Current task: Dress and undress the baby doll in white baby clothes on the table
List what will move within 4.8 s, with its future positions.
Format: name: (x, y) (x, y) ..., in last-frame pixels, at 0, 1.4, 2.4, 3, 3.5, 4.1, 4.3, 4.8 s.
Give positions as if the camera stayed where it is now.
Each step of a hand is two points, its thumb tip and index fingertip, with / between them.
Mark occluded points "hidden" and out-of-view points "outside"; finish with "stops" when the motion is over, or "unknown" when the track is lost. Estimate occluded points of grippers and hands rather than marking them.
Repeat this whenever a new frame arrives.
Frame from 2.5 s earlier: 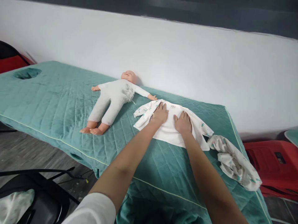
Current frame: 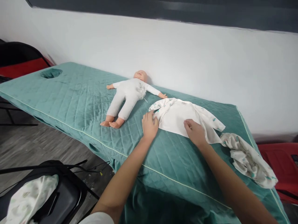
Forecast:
left hand: (156, 118)/(155, 112) (146, 101)/(149, 99) (161, 107)/(162, 103) (159, 121)/(163, 116) (170, 126)/(171, 125) (166, 130)/(175, 125) (174, 128)/(175, 127) (172, 128)/(175, 126)
right hand: (185, 123)/(184, 123) (171, 103)/(174, 99) (178, 107)/(181, 102) (179, 107)/(181, 103) (179, 106)/(181, 102) (177, 108)/(180, 105) (178, 107)/(181, 103) (180, 108)/(181, 104)

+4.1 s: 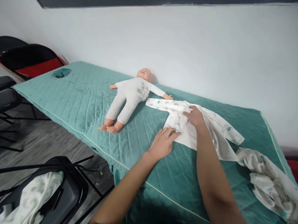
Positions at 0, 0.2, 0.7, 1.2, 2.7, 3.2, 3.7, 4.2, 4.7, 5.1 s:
white patterned baby shirt: (193, 128) (193, 127) (193, 128) (193, 128) (190, 125) (190, 125) (188, 125) stops
left hand: (169, 139)/(180, 134) (178, 138)/(179, 135) (176, 137)/(180, 135) (184, 138)/(182, 137) (165, 127)/(165, 127) (167, 127)/(168, 126) stops
right hand: (183, 112)/(188, 108) (185, 111)/(188, 107) (187, 112)/(189, 108) (189, 113)/(190, 109) (174, 116)/(177, 108) (177, 158)/(170, 145) (230, 129)/(235, 135) (248, 127)/(252, 124) (243, 132)/(245, 127) (215, 121)/(217, 118)

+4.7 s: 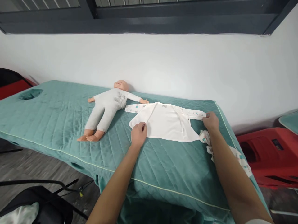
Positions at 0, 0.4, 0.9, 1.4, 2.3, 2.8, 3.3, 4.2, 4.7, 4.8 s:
baby doll with white cloth body: (111, 101) (111, 101) (111, 101) (111, 101) (111, 101) (112, 102) (129, 96) (168, 117) (173, 121) (174, 121)
left hand: (144, 126)/(146, 125) (144, 126)/(146, 125) (144, 126)/(146, 125) (145, 126)/(146, 126) (98, 111)/(95, 107) (97, 105)/(101, 108) (118, 103)/(123, 104) (151, 114)/(151, 111) (142, 108)/(144, 109) (140, 108)/(141, 109)
right hand: (205, 119)/(206, 114) (182, 114)/(185, 112) (187, 113)/(188, 113) (193, 129)/(195, 126) (132, 101)/(136, 95) (112, 86)/(119, 88) unknown

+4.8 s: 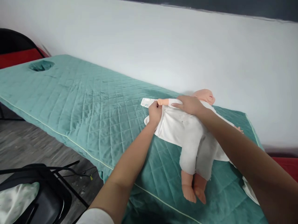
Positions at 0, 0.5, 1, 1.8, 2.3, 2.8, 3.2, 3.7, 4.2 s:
baby doll with white cloth body: (199, 129) (199, 127) (199, 129) (195, 121) (186, 119) (186, 116) (184, 117) (183, 116) (178, 118)
white patterned baby shirt: (178, 129) (178, 128) (177, 127) (172, 127) (185, 124) (182, 117) (180, 118) (184, 116) (175, 118)
left hand: (160, 105)/(161, 107) (164, 109)/(166, 110) (164, 107)/(162, 105) (179, 101)/(179, 105) (187, 100)/(185, 101) (196, 127)/(196, 122) (178, 138)/(180, 130) (197, 133)/(195, 136) (222, 124)/(220, 123)
right hand: (173, 105)/(177, 103) (172, 109)/(177, 107) (191, 105)/(192, 101) (214, 117)/(215, 114) (201, 116)/(202, 111) (199, 117)/(201, 111) (199, 117)/(201, 111) (202, 117)/(203, 112) (215, 130)/(214, 132)

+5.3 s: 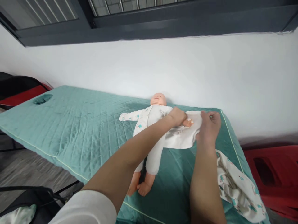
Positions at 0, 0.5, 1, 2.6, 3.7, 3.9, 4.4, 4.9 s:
white patterned baby shirt: (158, 124) (157, 121) (153, 126) (154, 127) (157, 126) (157, 126) (157, 125) (148, 129)
right hand: (203, 112)/(208, 118) (175, 112)/(179, 118) (153, 123)/(155, 118) (179, 125)/(175, 125) (201, 119)/(201, 117) (193, 124)/(205, 120) (153, 146)/(153, 133) (161, 149)/(155, 139)

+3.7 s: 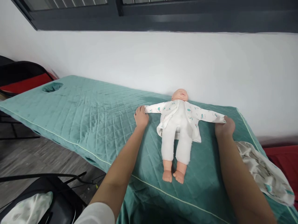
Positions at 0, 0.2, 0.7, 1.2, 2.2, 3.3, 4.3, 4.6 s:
baby doll with white cloth body: (178, 118) (178, 118) (178, 118) (178, 118) (178, 118) (178, 118) (179, 117) (178, 112)
white patterned baby shirt: (179, 119) (179, 118) (178, 118) (180, 118) (179, 118) (178, 119) (179, 117) (179, 113)
left hand: (145, 114)/(145, 106) (141, 112)/(143, 106) (141, 113)/(143, 107) (162, 132)/(167, 125) (166, 123)/(168, 125) (165, 123)/(167, 119) (165, 108)/(167, 109) (167, 103)/(169, 104)
right hand: (224, 114)/(223, 113) (218, 118)/(228, 115) (182, 136)/(184, 123) (193, 138)/(188, 129) (189, 111)/(191, 109) (174, 132)/(177, 132) (198, 113)/(192, 114) (199, 112)/(192, 111)

